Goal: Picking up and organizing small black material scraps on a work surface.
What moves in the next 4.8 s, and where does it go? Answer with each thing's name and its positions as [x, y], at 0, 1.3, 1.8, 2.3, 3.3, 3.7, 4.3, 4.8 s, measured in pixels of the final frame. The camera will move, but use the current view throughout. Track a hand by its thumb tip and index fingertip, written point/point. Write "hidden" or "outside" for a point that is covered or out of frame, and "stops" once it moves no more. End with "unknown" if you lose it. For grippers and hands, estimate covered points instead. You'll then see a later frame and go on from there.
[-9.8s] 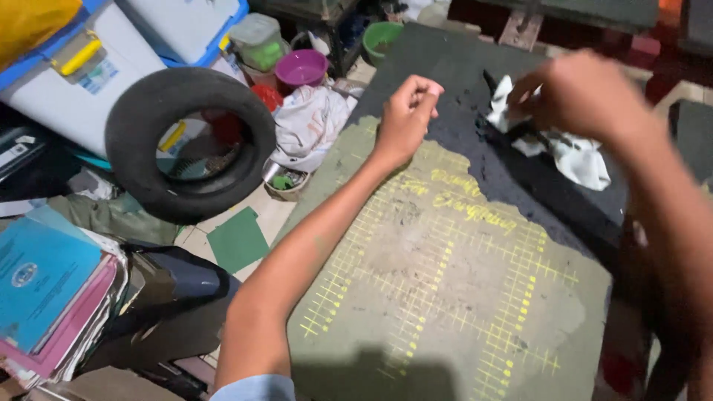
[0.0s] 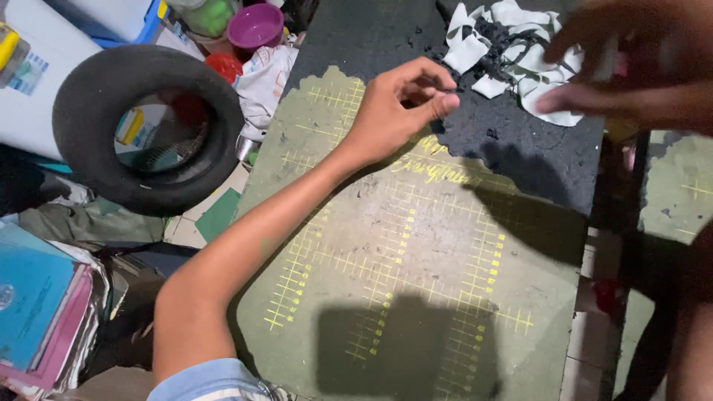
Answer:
left hand: [455, 100]/[451, 91] [401, 59]/[406, 56] [391, 52]/[391, 25] [397, 56]/[413, 46] [432, 85]/[444, 79] [436, 72]/[443, 40] [442, 86]/[423, 78] [439, 82]/[425, 80]

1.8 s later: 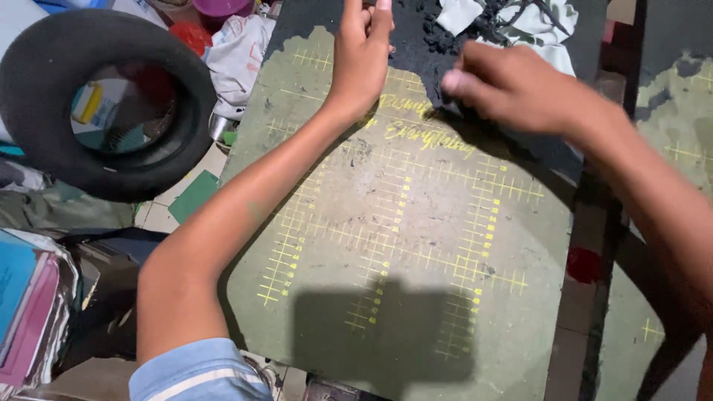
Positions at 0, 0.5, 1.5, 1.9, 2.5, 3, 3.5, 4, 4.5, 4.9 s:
left hand: [386, 2]/outside [394, 4]/outside [429, 39]/[442, 32] [436, 23]/outside [442, 37]/[422, 30] [440, 33]/[423, 32] [437, 26]/[422, 18] [432, 31]/[415, 18] [421, 21]/[409, 14] [412, 14]/[402, 2]
right hand: [439, 96]/[466, 97] [432, 107]/[455, 109] [429, 114]/[444, 109] [437, 100]/[451, 99] [442, 116]/[446, 96] [443, 97]/[445, 99] [433, 89]/[446, 90] [436, 118]/[426, 85] [434, 60]/[433, 57] [436, 90]/[424, 78]

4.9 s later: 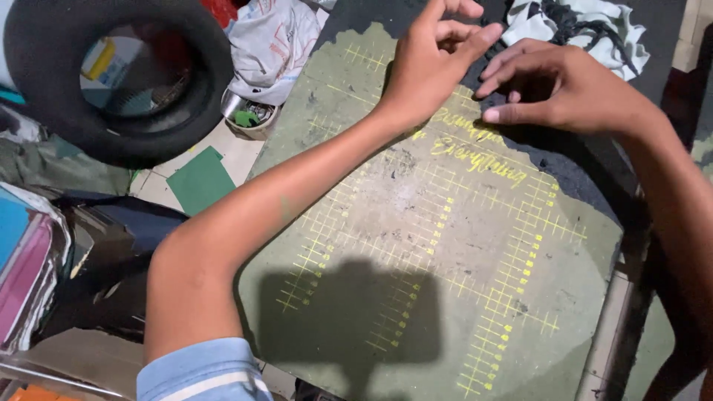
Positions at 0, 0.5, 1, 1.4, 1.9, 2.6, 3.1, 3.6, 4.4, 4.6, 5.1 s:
small black material scrap: hidden [518, 57] [519, 63] [520, 65] [521, 68] [527, 64] [515, 46] [512, 49] [514, 74] [512, 75] [507, 78]
left hand: [492, 30]/[478, 14] [518, 55]/[502, 45] [529, 69]/[526, 59] [530, 77]/[525, 66] [524, 70]/[528, 71] [520, 63]/[519, 68] [511, 44]/[513, 48] [512, 55]/[520, 28] [532, 79]/[518, 72] [532, 78]/[523, 68] [516, 64]/[498, 75]
right hand: [492, 112]/[481, 97] [517, 58]/[516, 64] [520, 63]/[515, 71] [514, 56]/[525, 73] [512, 67]/[520, 72] [533, 64]/[521, 64] [525, 58]/[506, 40] [519, 65]/[519, 67] [507, 86]/[502, 84] [511, 84]/[501, 85] [517, 87]/[500, 77]

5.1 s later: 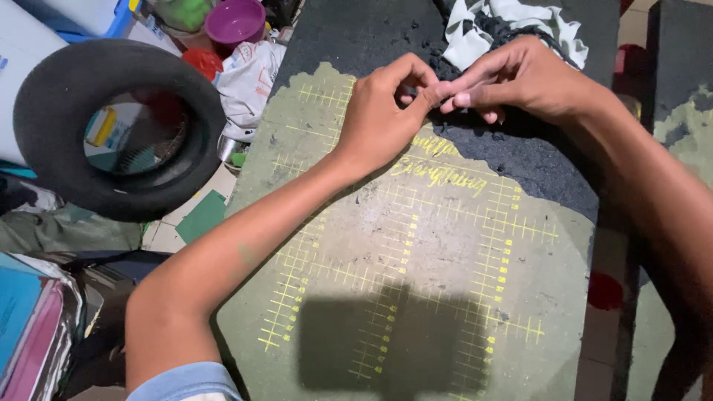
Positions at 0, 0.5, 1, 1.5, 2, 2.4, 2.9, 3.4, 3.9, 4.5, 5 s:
small black material scrap: [446, 98] [453, 108] [446, 105] [456, 106] [454, 104] [451, 103] [444, 83] [445, 90] [443, 92] [445, 87] [460, 92]
left hand: [445, 86]/[432, 98] [454, 95]/[439, 114] [450, 88]/[431, 99] [456, 100]/[450, 105] [457, 104]/[461, 107] [447, 96]/[460, 93] [435, 85]/[441, 83] [444, 94]/[446, 85] [450, 104]/[437, 75] [443, 96]/[437, 79] [449, 114]/[452, 100]
right hand: [460, 103]/[443, 96] [462, 115]/[455, 106] [455, 105]/[449, 97] [452, 107]/[450, 97] [460, 100]/[455, 95] [457, 97]/[454, 94] [449, 103]/[444, 71] [446, 90]/[441, 89] [447, 94]/[440, 88] [449, 101]/[451, 92] [460, 88]/[471, 83]

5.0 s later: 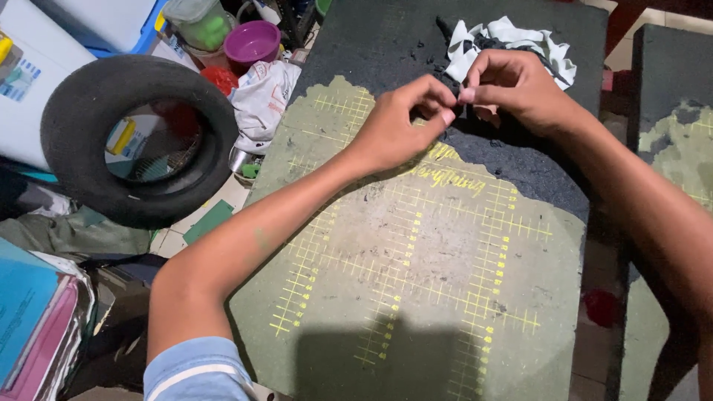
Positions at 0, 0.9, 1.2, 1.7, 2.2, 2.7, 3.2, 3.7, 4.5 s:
small black material scrap: [460, 102] [446, 115] [442, 114] [442, 110] [443, 106] [453, 100] [452, 101] hidden hidden
left hand: [451, 120]/[453, 109] [438, 118]/[440, 110] [434, 112]/[436, 107] [435, 105]/[431, 99] [434, 108]/[444, 102] [451, 116]/[457, 93] [442, 104]/[446, 99] [444, 105]/[469, 82] [436, 142]/[444, 136]
right hand: [461, 99]/[471, 95] [449, 115]/[454, 108] [448, 120]/[448, 111] [447, 118]/[449, 110] [447, 111]/[449, 104] [455, 106]/[456, 103] [459, 100]/[456, 106] [456, 107]/[449, 106] [514, 74]/[517, 69]

